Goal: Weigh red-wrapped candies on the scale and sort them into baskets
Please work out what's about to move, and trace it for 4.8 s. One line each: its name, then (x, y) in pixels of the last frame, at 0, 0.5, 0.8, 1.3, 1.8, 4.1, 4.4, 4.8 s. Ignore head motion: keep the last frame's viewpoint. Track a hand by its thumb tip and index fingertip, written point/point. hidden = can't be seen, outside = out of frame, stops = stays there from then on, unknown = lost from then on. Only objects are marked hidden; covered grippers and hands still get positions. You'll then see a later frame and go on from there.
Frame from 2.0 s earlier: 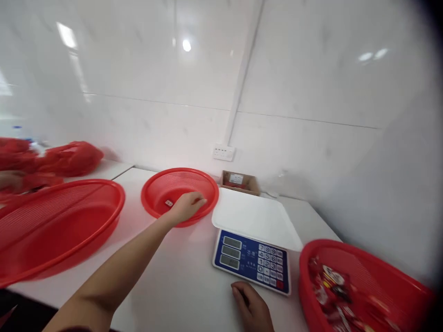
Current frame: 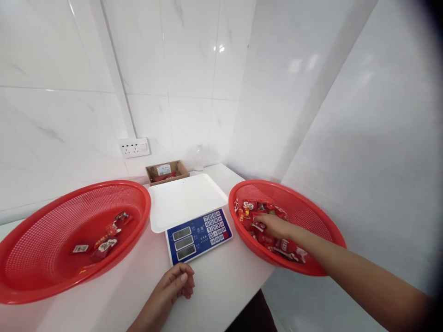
dark red candy packet with white lettering: hidden (248, 184) (206, 183) (196, 192) hidden (193, 202) stops
small red and white candy: hidden (235, 186) (190, 194) (179, 197) stops
left hand: (188, 272)/(192, 276) (190, 275)/(193, 276) (189, 279)/(192, 278) (190, 282)/(193, 279) (190, 283)/(193, 279) (196, 284)/(196, 280) (196, 286)/(196, 281) (195, 289)/(195, 281)

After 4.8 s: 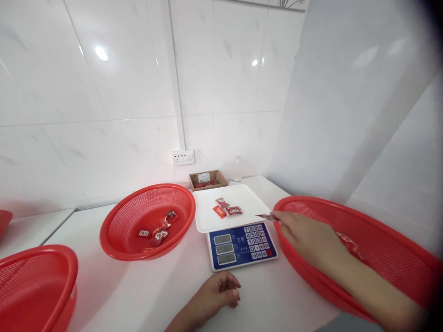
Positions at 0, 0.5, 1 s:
dark red patterned candy packet: (267, 218) (229, 219) (232, 219)
bright red candy packet: hidden (242, 221) (230, 278)
left hand: (240, 293)/(238, 288) (238, 292)/(237, 288) (234, 277)/(237, 289)
right hand: (281, 223)/(270, 215) (236, 219)/(231, 213) (235, 277)/(226, 261)

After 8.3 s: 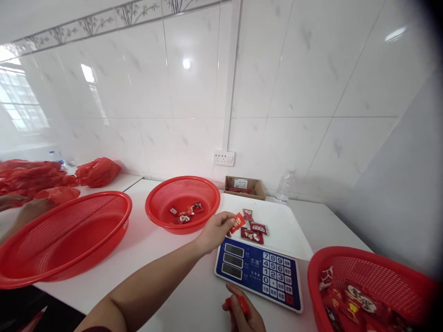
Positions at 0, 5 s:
left hand: (234, 217)/(238, 221) (242, 305)/(245, 299)

